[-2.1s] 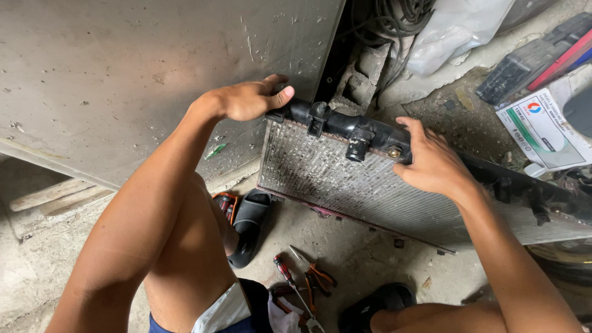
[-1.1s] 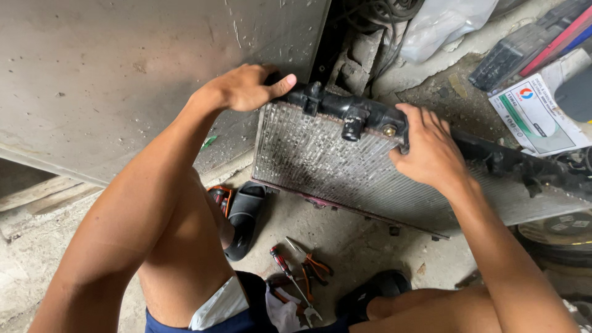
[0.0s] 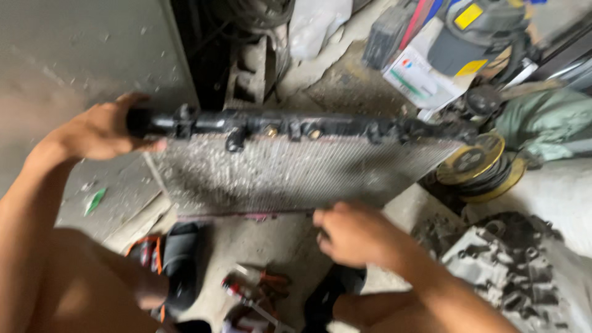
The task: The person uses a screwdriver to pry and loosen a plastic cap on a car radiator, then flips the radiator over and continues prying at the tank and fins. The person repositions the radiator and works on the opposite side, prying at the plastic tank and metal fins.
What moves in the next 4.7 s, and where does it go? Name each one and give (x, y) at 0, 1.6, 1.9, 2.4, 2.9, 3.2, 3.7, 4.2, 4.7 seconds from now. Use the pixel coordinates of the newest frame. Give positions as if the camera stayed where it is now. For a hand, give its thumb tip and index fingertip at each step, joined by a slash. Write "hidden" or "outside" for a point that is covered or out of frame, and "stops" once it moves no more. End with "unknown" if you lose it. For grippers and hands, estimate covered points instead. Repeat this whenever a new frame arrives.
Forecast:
car radiator with black plastic tanks: (296, 166) (306, 168) (285, 164) (276, 162) (275, 160) (281, 166) (289, 170) (286, 170) (290, 164)
screwdriver with red and black handle: (244, 297) (244, 297) (244, 297) (234, 291) (314, 190) (437, 126) (421, 128) (419, 122) (441, 126)
left hand: (165, 152)/(147, 107) (188, 153)/(179, 103) (165, 153)/(153, 96) (146, 151)/(136, 95) (149, 148)/(138, 94) (153, 151)/(145, 99) (156, 152)/(144, 97) (153, 156)/(142, 101) (171, 162)/(162, 113)
right hand: (328, 243)/(326, 230) (343, 237)/(344, 237) (289, 243)/(293, 239) (219, 293)/(223, 277) (306, 197)/(313, 191) (412, 126)/(413, 141) (402, 131)/(402, 137) (398, 132)/(397, 135) (406, 131)/(407, 136)

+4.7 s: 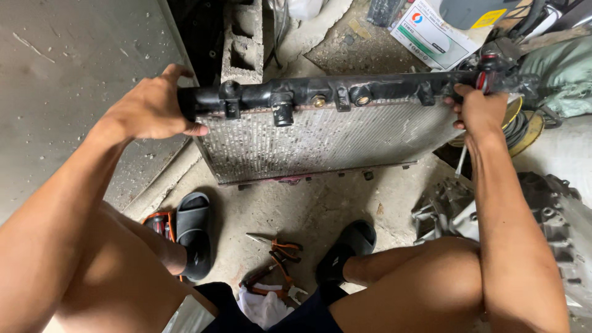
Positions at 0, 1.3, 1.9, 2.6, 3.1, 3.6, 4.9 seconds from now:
car radiator with black plastic tanks: (333, 130) (350, 128) (345, 140) (345, 140) (344, 141) (345, 140) (345, 135)
screwdriver with red and black handle: (485, 81) (498, 81) (489, 92) (487, 94) (494, 93) (494, 90) (496, 84)
left hand: (206, 132)/(189, 76) (187, 141)/(193, 113) (174, 163)/(178, 135) (173, 166)/(179, 139) (172, 169)/(176, 142) (172, 168)/(178, 142) (179, 159)/(186, 135)
right hand: (461, 86)/(462, 91) (474, 83)/(468, 94) (469, 89)/(464, 98) (467, 91)/(465, 98) (467, 92)/(469, 101) (468, 92)/(470, 103) (467, 90)/(471, 95)

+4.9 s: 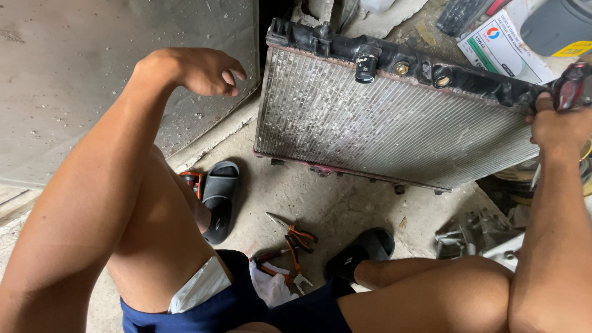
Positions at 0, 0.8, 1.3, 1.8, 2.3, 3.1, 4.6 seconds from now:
screwdriver with red and black handle: (570, 94) (524, 86) (516, 91) stops
left hand: (232, 95)/(241, 77) (229, 103)/(239, 86) (283, 144)/(290, 145) (313, 157)/(303, 151) (309, 150)/(312, 150) (311, 152)/(311, 148) (304, 215)/(304, 213)
right hand: (539, 89)/(542, 96) (514, 82)/(531, 87) (503, 84)/(521, 83) (509, 93)/(522, 98) (512, 96)/(523, 102) (513, 97)/(523, 104) (505, 101)/(526, 106)

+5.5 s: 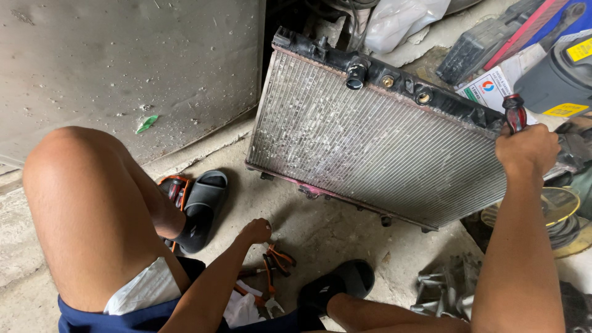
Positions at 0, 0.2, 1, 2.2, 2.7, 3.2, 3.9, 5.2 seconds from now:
car radiator with black plastic tanks: (377, 143) (378, 144) (379, 143) (378, 123) hidden hidden (379, 133) (434, 120)
screwdriver with red and black handle: (515, 116) (515, 116) (517, 115) (515, 105) hidden hidden (499, 92) hidden
left hand: (275, 225)/(276, 226) (274, 226)/(276, 227) (275, 226)/(276, 225) (282, 151)/(286, 149) (298, 205)/(301, 199) (274, 227)/(273, 224) (285, 202)/(282, 198) (305, 155)/(291, 133)
right hand: (502, 129)/(525, 139) (502, 131)/(524, 139) (504, 125)/(528, 136) (498, 106)/(510, 112) unknown

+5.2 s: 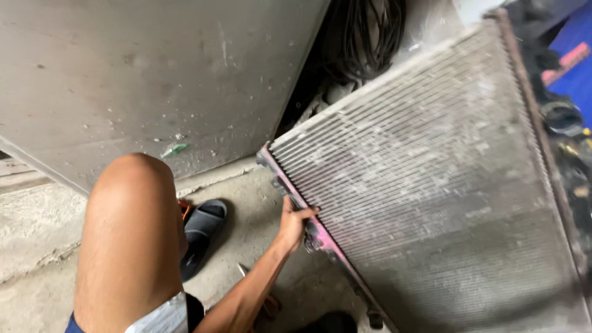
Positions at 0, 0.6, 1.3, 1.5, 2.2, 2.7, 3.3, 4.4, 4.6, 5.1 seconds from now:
car radiator with black plastic tanks: (435, 194) (503, 152) (545, 220) (549, 219) (444, 156) (395, 186) (387, 187) (360, 178) (362, 178) (362, 198)
screwdriver with red and black handle: hidden (527, 261) (452, 254) (456, 256) (583, 271) outside (548, 200) (494, 200) (496, 203) (495, 230)
left hand: (318, 208)/(306, 185) (379, 180)/(373, 116) (454, 263)/(502, 178) (456, 266)/(507, 181) (318, 173)/(312, 157) (302, 207)/(295, 180) (310, 203)/(310, 186) (294, 186)/(294, 179) (297, 183)/(296, 177) (302, 234)/(301, 236)
right hand: (557, 247)/(572, 266) (527, 241)/(520, 245) (454, 235)/(447, 238) (459, 235)/(451, 240) (571, 248)/(563, 251) (578, 232)/(571, 242) (527, 196)/(531, 206) (480, 197)/(477, 205) (482, 199)/(479, 211) (484, 224)/(491, 232)

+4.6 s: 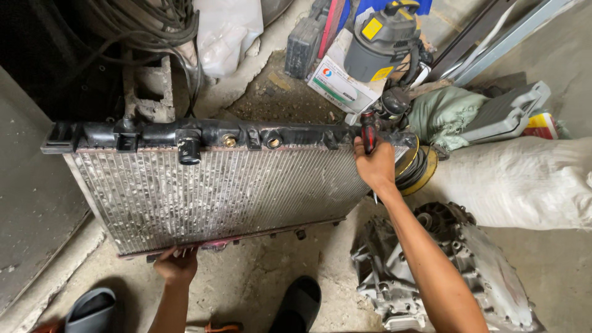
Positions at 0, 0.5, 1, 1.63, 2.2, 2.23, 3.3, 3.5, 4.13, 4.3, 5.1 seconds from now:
car radiator with black plastic tanks: (239, 185) (251, 210) (262, 223) (254, 231) (252, 228) (252, 229) (243, 235) (241, 235) (239, 232) stops
screwdriver with red and black handle: (369, 136) (381, 167) (385, 183) (383, 177) (382, 163) (383, 162) (367, 154) (363, 153) (360, 150) stops
left hand: (172, 237)/(171, 223) (219, 281)/(220, 280) (121, 322)/(120, 301) (41, 243)/(50, 202) (49, 234)/(56, 225) (50, 235)/(54, 226) (48, 245)/(40, 242) (45, 243)/(41, 242) (37, 252)/(43, 244) (34, 252)/(38, 244) (25, 257)/(44, 239)
right hand: (357, 140)/(360, 151) (370, 167)/(379, 169) (377, 190)/(391, 188) (374, 188)/(394, 188) (372, 172)/(388, 177) (372, 171)/(388, 177) (357, 164)/(376, 171) (355, 164)/(373, 167) (353, 163)/(369, 167) stops

